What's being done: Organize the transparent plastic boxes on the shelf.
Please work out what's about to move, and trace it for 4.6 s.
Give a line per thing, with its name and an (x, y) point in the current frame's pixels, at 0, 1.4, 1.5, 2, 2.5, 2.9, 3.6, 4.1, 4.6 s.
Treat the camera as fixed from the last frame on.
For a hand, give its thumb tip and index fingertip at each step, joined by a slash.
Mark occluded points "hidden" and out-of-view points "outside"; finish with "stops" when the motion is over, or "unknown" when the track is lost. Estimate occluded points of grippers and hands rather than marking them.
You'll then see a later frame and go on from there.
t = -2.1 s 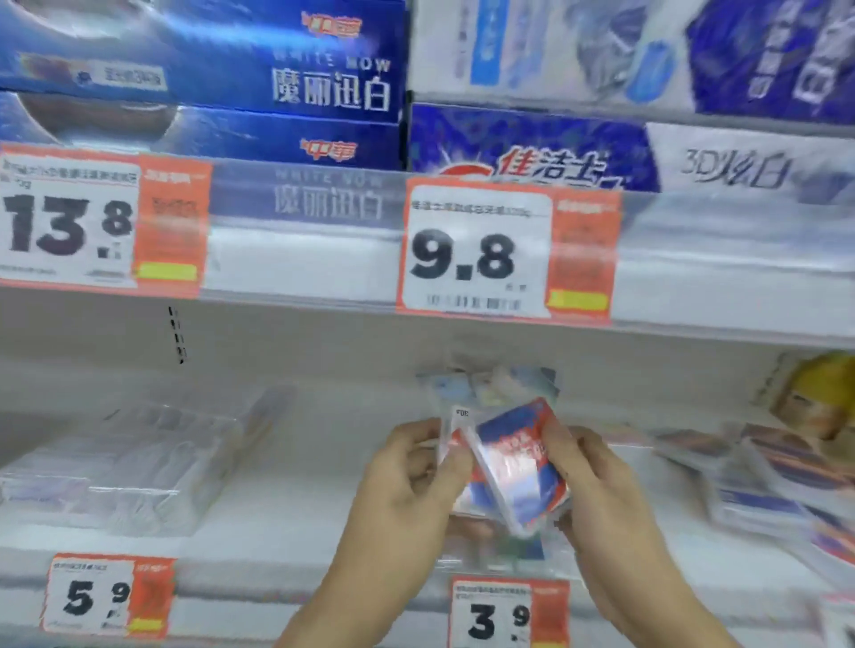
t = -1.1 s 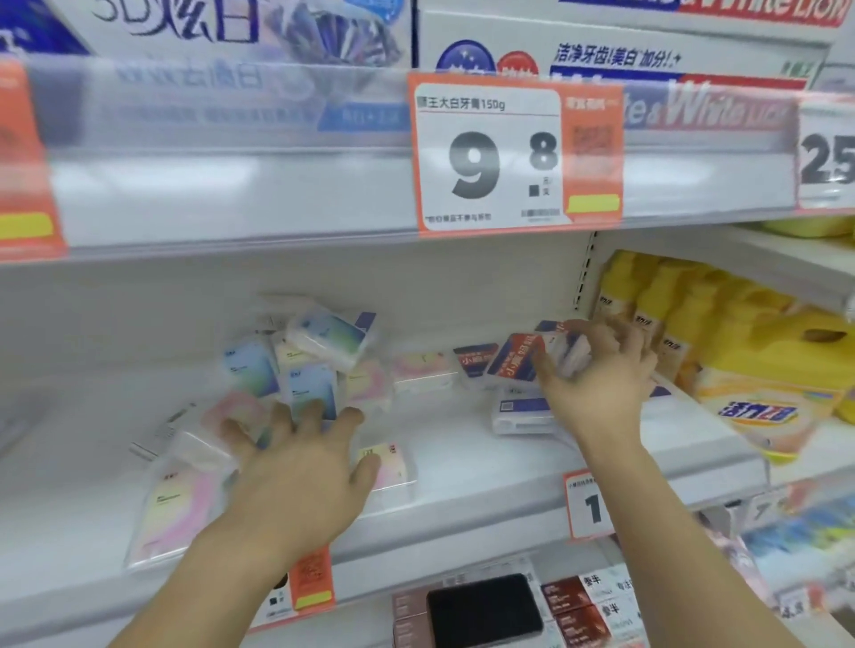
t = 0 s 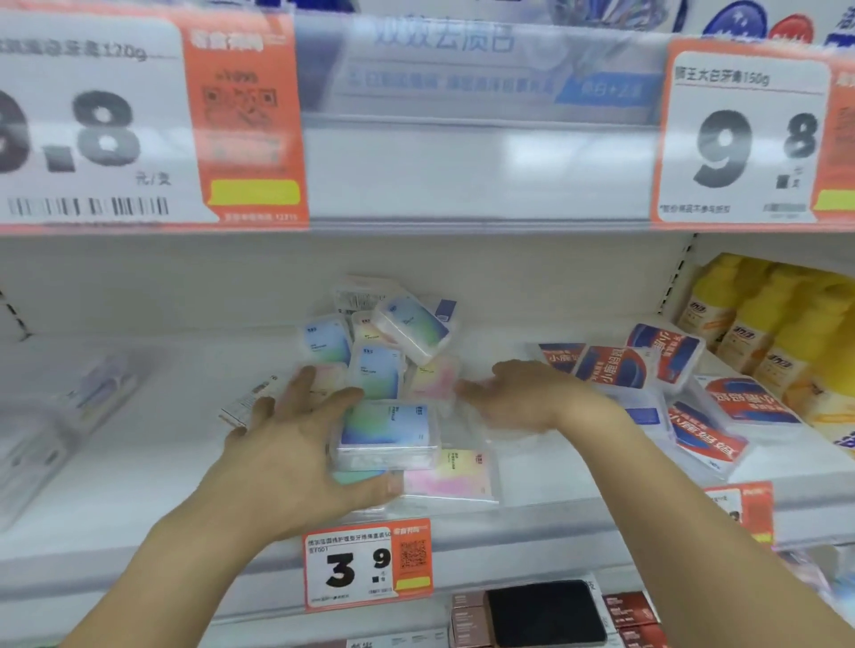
red and blue floss box: (442, 311) (442, 311) (442, 311) (442, 311) (442, 311) (442, 311) (423, 311) (456, 320) (330, 358)
blue-green floss box: (412, 327) (449, 376) (442, 373) hidden hidden hidden (436, 408) stops
blue-green floss box: (386, 432) (363, 443) (363, 443) (390, 354) (377, 430) (386, 435) (386, 462) (378, 452) (378, 452)
pink-yellow floss box: (321, 385) (202, 399) (204, 406) (213, 396) (282, 391) (264, 398) stops
left hand: (402, 484)/(361, 381) (215, 389)/(188, 364) (210, 387)/(197, 377) (241, 400)/(210, 373) (303, 383)/(299, 366) (381, 461)/(384, 407) (388, 401)/(386, 365) (402, 367)/(373, 323) (306, 341)/(314, 328)
right hand: (456, 384)/(488, 401) (421, 397)/(442, 353) (413, 389)/(428, 343) (378, 362)/(398, 338) (345, 440)/(364, 397) (490, 331)/(511, 327) (405, 344)/(414, 301) (441, 293)/(438, 311) (360, 322)/(373, 282)

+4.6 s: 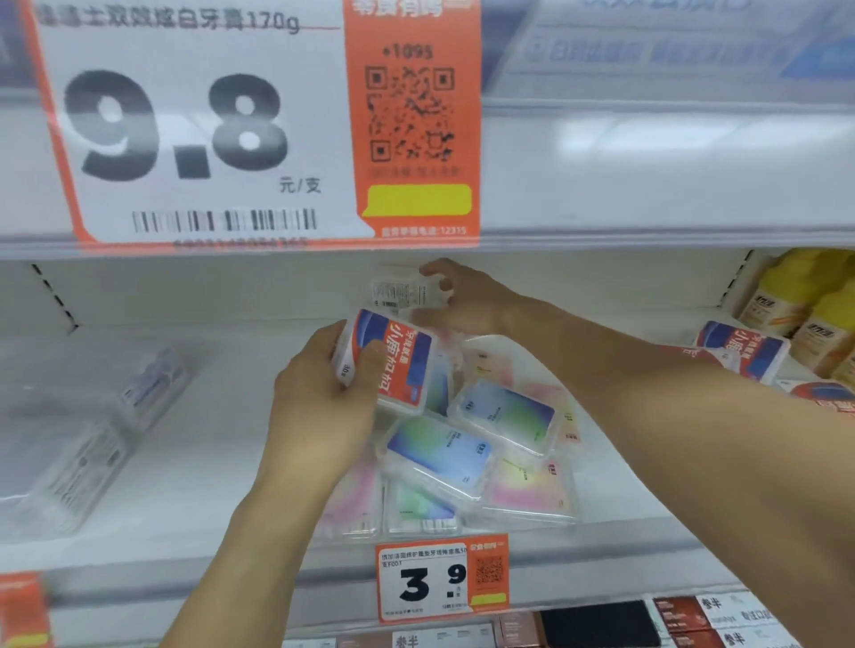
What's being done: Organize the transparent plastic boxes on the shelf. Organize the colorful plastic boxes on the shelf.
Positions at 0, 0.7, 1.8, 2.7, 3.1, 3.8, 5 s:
red and blue floss box: (387, 358) (342, 373) (297, 334) (795, 383) (812, 389) (799, 397) hidden
blue-green floss box: (505, 417) (505, 417) (505, 417) (550, 422) (533, 425) (554, 400) (473, 435)
blue-green floss box: (438, 456) (438, 456) (438, 456) (408, 439) (469, 456) (348, 458) (396, 472)
transparent plastic box pack: (53, 474) (53, 474) (53, 474) (53, 474) (53, 474) (53, 474) (17, 477)
left hand: (371, 344)/(377, 330) (329, 352)/(329, 333) (291, 317)/(289, 305) (557, 468)/(551, 412) (530, 488)/(485, 368) (364, 515)/(330, 415) outside
right hand: (412, 318)/(422, 276) (455, 289)/(463, 275) (448, 248)/(436, 264) (825, 389)/outside (736, 372)/(767, 346) (519, 417)/(556, 375) outside

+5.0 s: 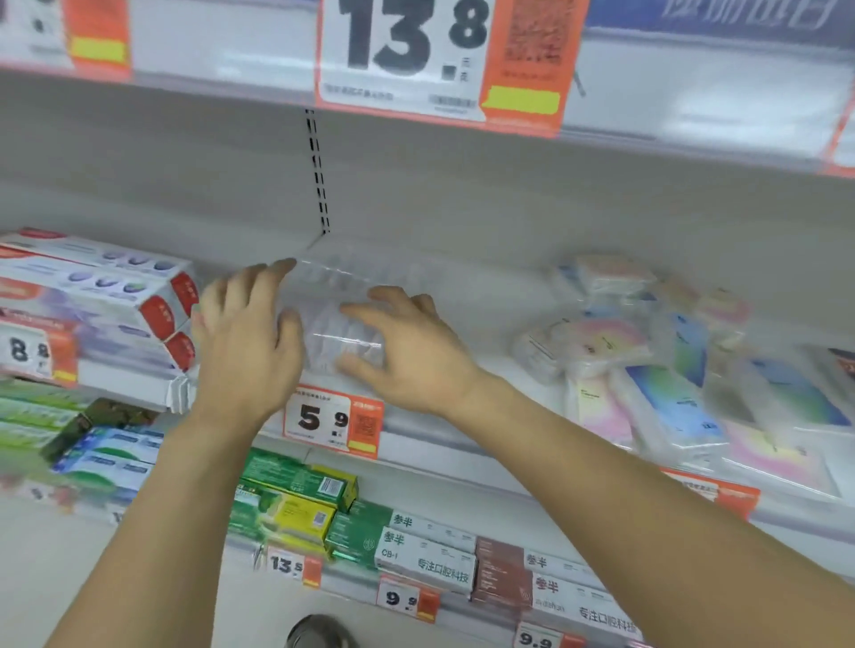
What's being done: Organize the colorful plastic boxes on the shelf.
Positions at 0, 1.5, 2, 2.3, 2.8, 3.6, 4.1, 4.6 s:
transparent plastic box pack: (347, 334) (381, 366) (390, 364) stops
transparent plastic box pack: (291, 321) (289, 350) (296, 345) stops
transparent plastic box pack: (394, 277) (394, 277) (394, 277) (406, 276) (430, 299) (419, 296) (414, 297) (406, 297)
left hand: (286, 310)/(288, 273) (310, 347)/(307, 332) (314, 349)/(315, 331) (309, 337)/(319, 327) (304, 330)/(316, 320) (320, 222)/(315, 217) (335, 270)/(320, 228) (340, 229)/(301, 267)
right hand: (340, 360)/(343, 308) (365, 381)/(367, 354) (391, 278)/(410, 231) (426, 295)/(393, 253) (414, 276)/(456, 265) (411, 289)/(405, 261) (406, 289)/(401, 259) (396, 286)/(394, 258)

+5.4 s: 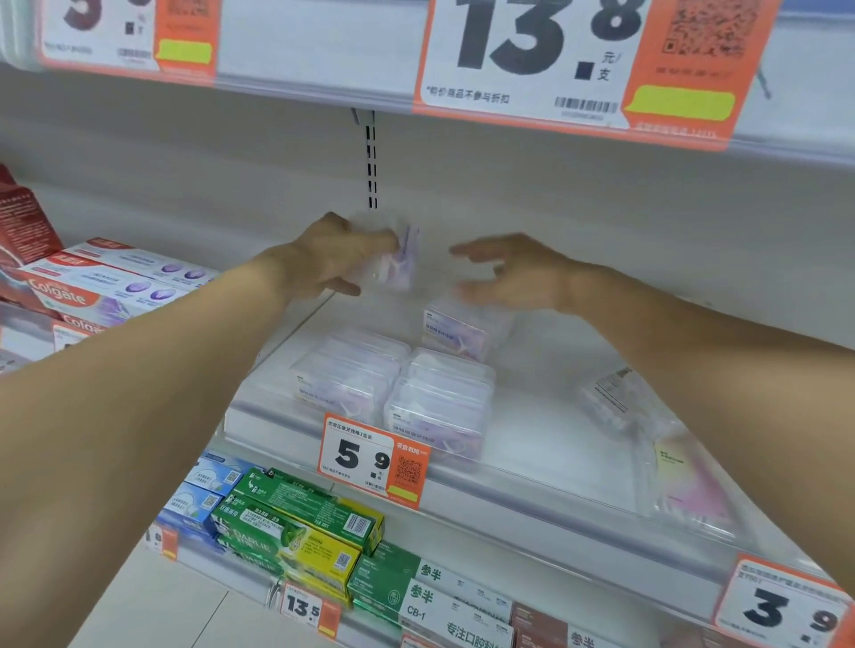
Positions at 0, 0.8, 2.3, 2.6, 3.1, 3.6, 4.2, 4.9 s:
blue-green floss box: hidden hidden hidden hidden hidden (826, 501) (820, 473) outside
pink-yellow floss box: (689, 484) (689, 484) (689, 484) (689, 484) (689, 484) (689, 484) (689, 484) (702, 464)
transparent plastic box pack: (391, 257) (388, 310) (387, 318) stops
left hand: (404, 249)/(372, 241) (388, 301)/(391, 287) (387, 318)/(366, 294) (387, 320)/(334, 330) (385, 314)/(333, 320) (771, 511)/(743, 422) (776, 550)/(730, 410) (774, 504)/(716, 395)
right hand: (448, 287)/(447, 250) (438, 290)/(450, 281) (448, 345)/(480, 321) (443, 350)/(483, 339) (468, 318)/(513, 337) (846, 526)/(807, 467) (778, 514)/(827, 449) outside

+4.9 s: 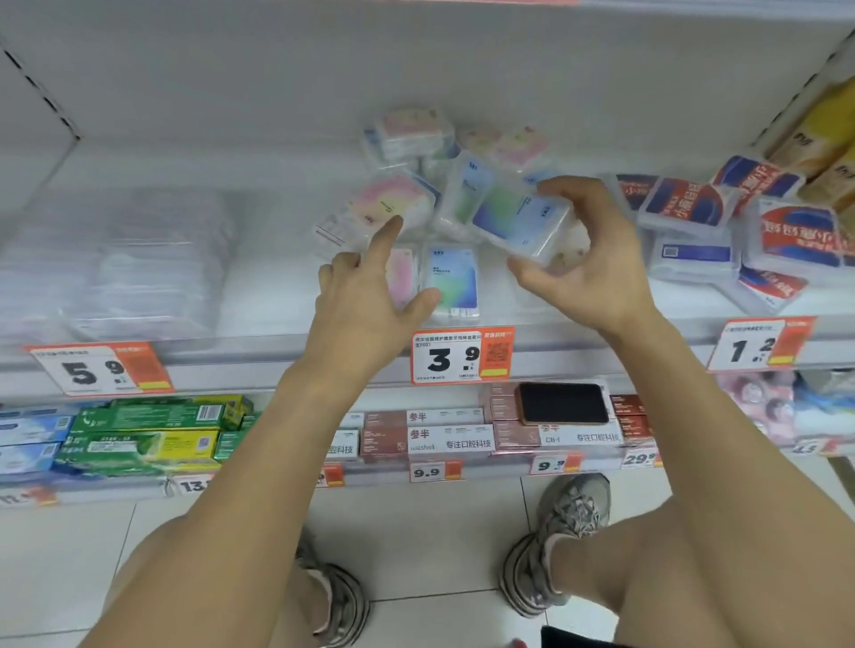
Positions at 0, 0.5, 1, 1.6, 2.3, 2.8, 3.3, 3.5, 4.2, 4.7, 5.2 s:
blue-green floss box: (553, 209) (553, 209) (553, 209) (553, 209) (553, 209) (572, 183) (561, 185) (570, 193) (556, 188) (499, 232) (475, 243)
blue-green floss box: (518, 219) (515, 243) (537, 178) (483, 286) stops
blue-green floss box: (452, 282) (455, 285) (443, 249) (408, 293) stops
blue-green floss box: (465, 191) (465, 191) (465, 191) (465, 191) (465, 191) (465, 191) (479, 175) (482, 187) (455, 155) (410, 230) (412, 243)
pink-yellow floss box: (401, 274) hidden hidden (392, 231) (392, 231) (392, 231) (392, 231) (392, 231) (392, 231) hidden hidden
left hand: (437, 289)/(397, 212) (476, 298)/(454, 245) (463, 297)/(449, 195) (427, 299)/(430, 263) (436, 280)/(430, 252) (385, 175)/(401, 184) (491, 196)/(469, 146) (479, 225)/(486, 146) (444, 179)/(428, 107) (413, 228)/(417, 223) (409, 220)/(423, 239)
right hand: (513, 257)/(544, 193) (529, 265)/(551, 217) (545, 194)/(582, 145) (479, 303)/(470, 261) (480, 330)/(467, 277) (575, 177)/(592, 159) (546, 222)/(609, 146) (543, 234)/(606, 147) (573, 196)/(589, 177) (522, 240)/(521, 218) (503, 233)/(492, 253)

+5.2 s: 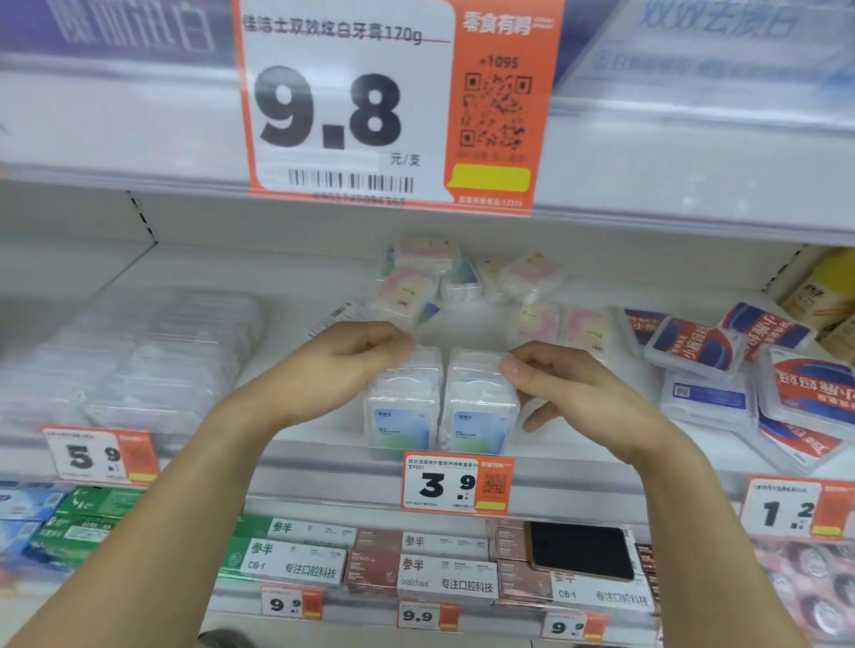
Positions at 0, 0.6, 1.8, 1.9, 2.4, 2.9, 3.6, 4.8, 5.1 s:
blue-green floss box: (412, 363) (411, 361) (466, 367) stops
pink-yellow floss box: hidden hidden (574, 401) (577, 397) (585, 397) (607, 402) (614, 416) (609, 427) (610, 428)
pink-yellow floss box: (536, 325) (536, 325) (524, 331) (518, 336) (526, 357) (545, 381) (548, 412) (542, 427) (543, 422)
left hand: (412, 341)/(425, 359) (415, 330)/(426, 351) (546, 316)/(505, 310) (564, 334)/(514, 317) (516, 381)/(537, 335) (575, 363)/(561, 357) (602, 378)/(552, 392) (598, 394)/(533, 396) (593, 317)/(560, 340)
right hand: (501, 361)/(492, 377) (494, 358)/(484, 379) (570, 412)/(606, 358) (572, 412)/(601, 359) (605, 390)/(608, 352) (624, 392)/(614, 350) (650, 403)/(618, 378) (647, 428)/(600, 412) (656, 346)/(635, 344)

